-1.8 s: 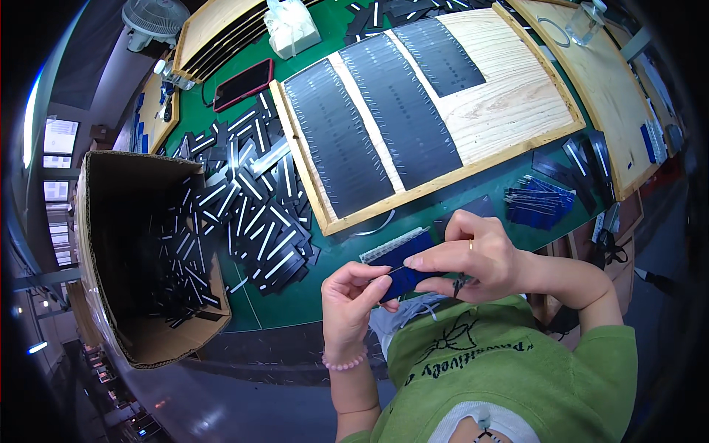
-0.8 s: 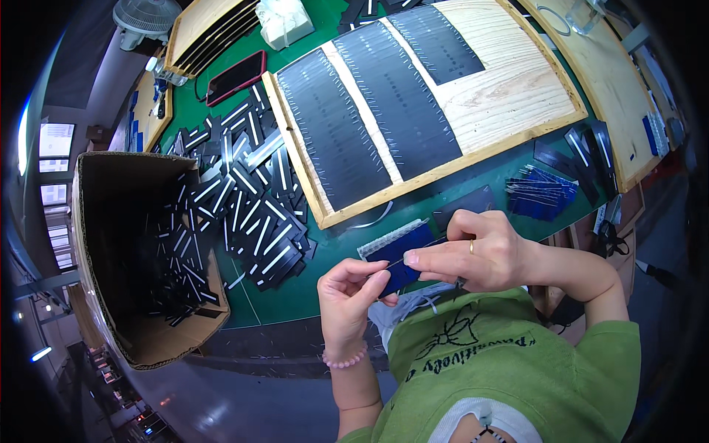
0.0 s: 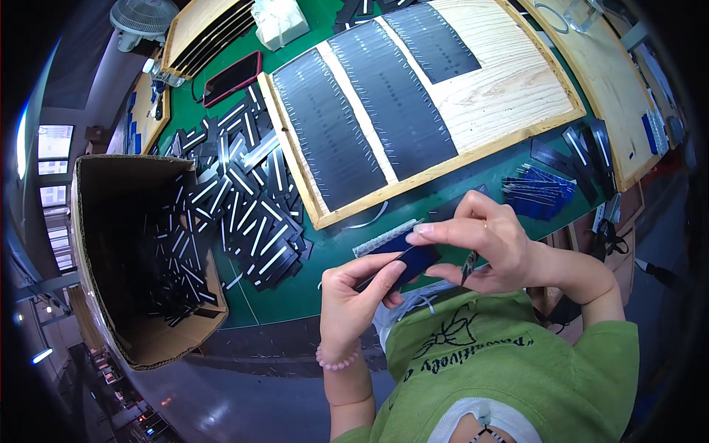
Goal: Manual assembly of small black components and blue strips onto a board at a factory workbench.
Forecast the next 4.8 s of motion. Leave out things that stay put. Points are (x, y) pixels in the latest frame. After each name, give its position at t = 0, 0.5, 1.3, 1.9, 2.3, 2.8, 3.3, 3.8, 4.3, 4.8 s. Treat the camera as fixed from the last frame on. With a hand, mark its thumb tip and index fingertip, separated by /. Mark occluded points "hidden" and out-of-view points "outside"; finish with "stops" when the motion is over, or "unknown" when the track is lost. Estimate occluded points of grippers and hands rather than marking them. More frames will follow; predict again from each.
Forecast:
small metal snips: (469, 266) (463, 279) (465, 276) (467, 272) (466, 275) (461, 278) (465, 278) (468, 284) (481, 257) (475, 238)
blue cell strip with black backing: (408, 264) (407, 268) (409, 266) (412, 262) (413, 264) (411, 266) (411, 265) (402, 260) (409, 255) (403, 242)
left hand: (399, 265)/(402, 253) (395, 260)/(404, 255) (399, 260)/(406, 257) (403, 260)/(406, 254) (406, 259)/(409, 254) (406, 257)/(408, 255) (409, 261)/(409, 254) (407, 261)/(405, 254) (383, 267)/(377, 235) (375, 260)/(370, 240)
right hand: (436, 270)/(418, 231) (437, 262)/(410, 246) (445, 258)/(411, 241) (441, 259)/(415, 240) (440, 261)/(418, 242) (436, 263)/(415, 243) (439, 259)/(414, 244) (443, 266)/(422, 255) (448, 254)/(428, 222) (437, 260)/(417, 258)

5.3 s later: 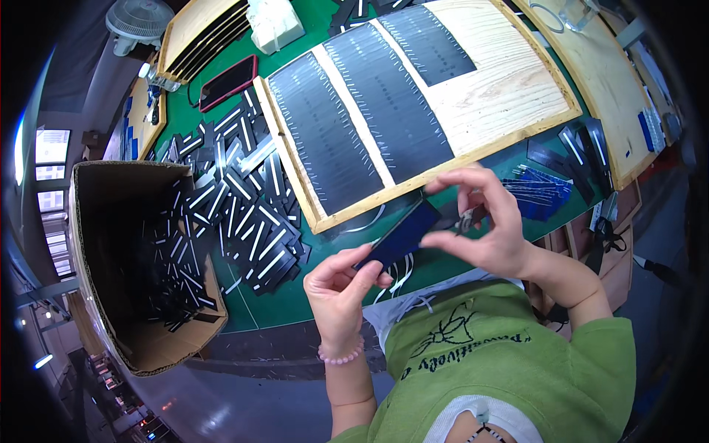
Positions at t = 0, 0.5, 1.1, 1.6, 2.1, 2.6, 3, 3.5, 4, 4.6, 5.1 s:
small metal snips: (465, 221) (477, 278) hidden hidden hidden (448, 265) (449, 261) (455, 267) (460, 265) (456, 288) hidden
blue cell strip with black backing: (400, 237) (438, 285) (449, 216) (456, 209) stops
black backing strip: hidden hidden (253, 277) (380, 275) (333, 247) (383, 255) (386, 251) (396, 260) (398, 259) (405, 252) (401, 241)
blue cell strip: hidden hidden hidden hidden (389, 257) (393, 269) (397, 264) (404, 270) (405, 270) (407, 261) (404, 246)
left hand: (372, 268)/(364, 247) (405, 279)/(402, 265) (255, 275)/(240, 271) (353, 261)/(379, 254) (298, 266)/(299, 244) (329, 261)/(367, 256) (333, 258)/(369, 252) (362, 264)/(376, 252) unknown
right hand: (428, 237)/(435, 181) (456, 329)/(436, 256) (461, 228)/(449, 200) (417, 286)/(398, 280) (422, 257)/(411, 254) (422, 269)/(430, 252) (426, 265)/(430, 248) (426, 272)/(429, 251) (426, 277)/(426, 250) (434, 270)/(428, 272) (430, 277)/(417, 278)

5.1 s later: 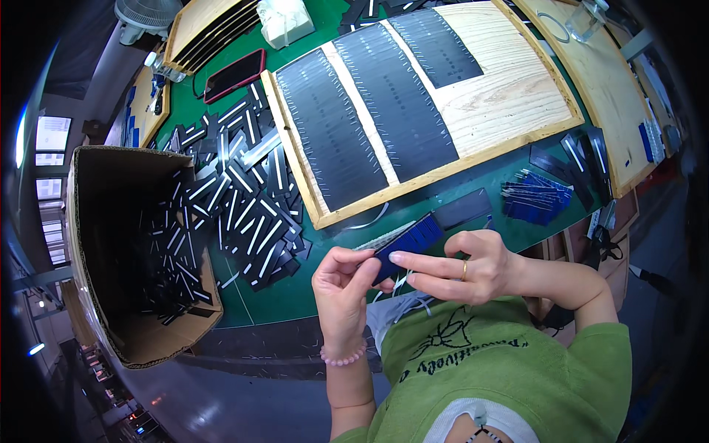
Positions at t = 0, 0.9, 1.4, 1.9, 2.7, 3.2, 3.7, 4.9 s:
black backing strip: (403, 238) (432, 287) (449, 218) (453, 214) (460, 209) stops
black backing strip: hidden hidden (246, 246) (394, 258) (339, 234) (387, 248) (389, 247) (403, 249)
blue cell strip: hidden hidden hidden hidden (391, 253) (397, 260) (398, 259) (406, 263)
left hand: (375, 263)/(364, 253) (399, 276)/(397, 263) (255, 241)/(241, 237) (346, 256)/(364, 244) (300, 252)/(305, 234) (327, 251)/(367, 248) unknown
right hand: (431, 277)/(417, 277) (450, 320)/(432, 275) (473, 227)/(468, 199) (438, 250)/(443, 233) (429, 271)/(420, 276) (425, 262)/(435, 240) (427, 261)/(436, 238) (427, 271)/(436, 243)

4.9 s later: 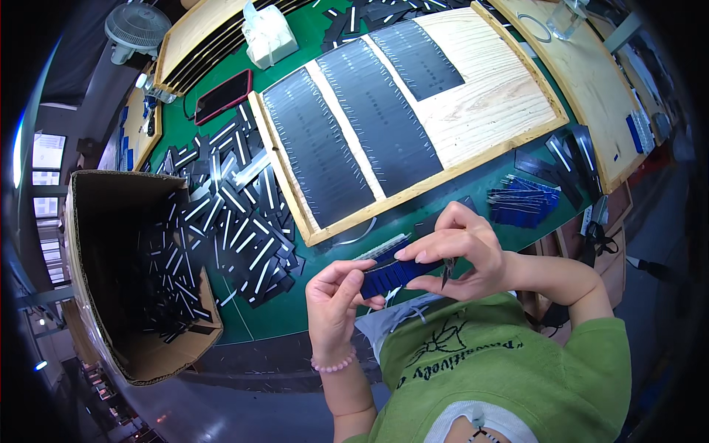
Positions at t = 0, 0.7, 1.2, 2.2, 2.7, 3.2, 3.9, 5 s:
small metal snips: (448, 269) (443, 293) (447, 273) (455, 232) (463, 229) (490, 269) hidden (446, 283)
black backing strip: (392, 261) (395, 257) (387, 249) (391, 254) (392, 260) (455, 276) hidden (444, 218)
blue cell strip: (397, 275) (396, 266) (391, 255) (392, 263) hidden hidden hidden hidden
black backing strip: hidden hidden hidden hidden hidden hidden (370, 273) (367, 251)
left hand: (354, 271)/(368, 262) (366, 278)/(362, 268) (365, 276)/(355, 263) (370, 284)/(360, 268) (377, 282)/(356, 267) (324, 267)/(306, 244) (315, 275)/(335, 261) (329, 267)/(335, 255)
right hand: (416, 282)/(422, 255) (414, 281)/(417, 280) (420, 284)/(407, 287) (419, 250)/(424, 211) (423, 251)/(422, 233) (452, 304)/(443, 266) (417, 261)/(418, 242) (416, 283)/(433, 268)

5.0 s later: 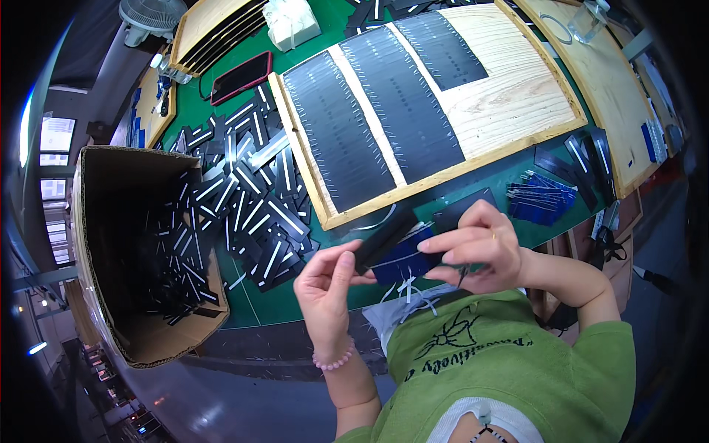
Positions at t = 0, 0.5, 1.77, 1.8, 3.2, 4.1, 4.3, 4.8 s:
small metal snips: (463, 274) (556, 242) hidden hidden (457, 271) (464, 270) (464, 269) (458, 296)
black backing strip: (383, 238) (367, 223) (338, 247) (338, 246) (397, 262) (400, 260) (402, 259) (411, 253)
blue cell strip: (405, 266) (526, 217) stops
blue cell strip: hidden hidden (393, 256) (394, 257) (401, 276) (405, 272) (408, 271) (410, 265)
left hand: (344, 253)/(350, 241) (327, 244)/(332, 237) (305, 271)/(309, 261) (307, 271)/(310, 261) (366, 270)/(372, 262) (367, 265)/(376, 259) (366, 267)/(374, 260) (374, 272)/(372, 265)
right hand: (431, 274)/(452, 258) (537, 235)/(554, 223) (427, 266)/(408, 265) (426, 266)/(408, 269) (417, 289)/(418, 250) (422, 286)/(425, 248) (424, 284)/(427, 244) (439, 272)/(418, 275)

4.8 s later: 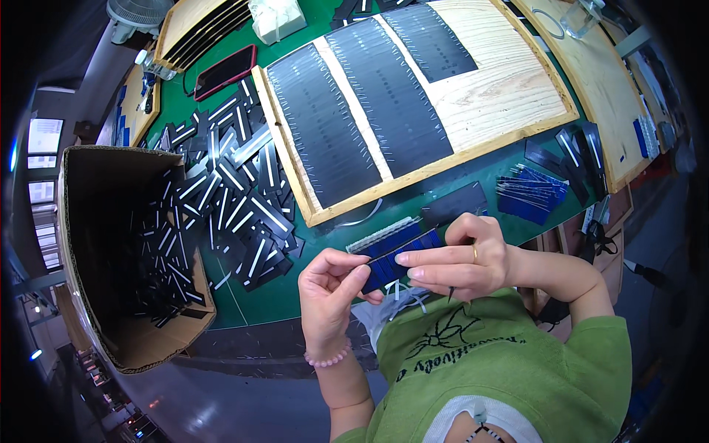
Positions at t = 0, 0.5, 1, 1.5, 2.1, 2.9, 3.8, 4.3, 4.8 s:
small metal snips: (451, 292) hidden hidden hidden hidden hidden (441, 224) (447, 223) hidden
black backing strip: (402, 248) (388, 239) (391, 230) (388, 227) (376, 228) (369, 232) (378, 237) (381, 232) (376, 227)
blue cell strip: (401, 260) (393, 247) (395, 238) (393, 234) (383, 237) (378, 241) (385, 242) (387, 241) (382, 233)
left hand: (363, 268)/(361, 261) (368, 266)/(359, 256) (371, 260)/(363, 250) (373, 255)/(361, 248) (363, 251)/(345, 250) (361, 249)/(337, 254) (375, 249)/(353, 244) (378, 245)/(362, 233) (355, 254)/(352, 232)
right hand: (431, 268)/(409, 272) (419, 273)/(419, 256) (420, 264)/(407, 250) (414, 264)/(403, 251) (408, 269)/(406, 268) (409, 266)/(398, 265) (406, 240)/(416, 190) (411, 240)/(421, 188) (406, 278)/(398, 245)

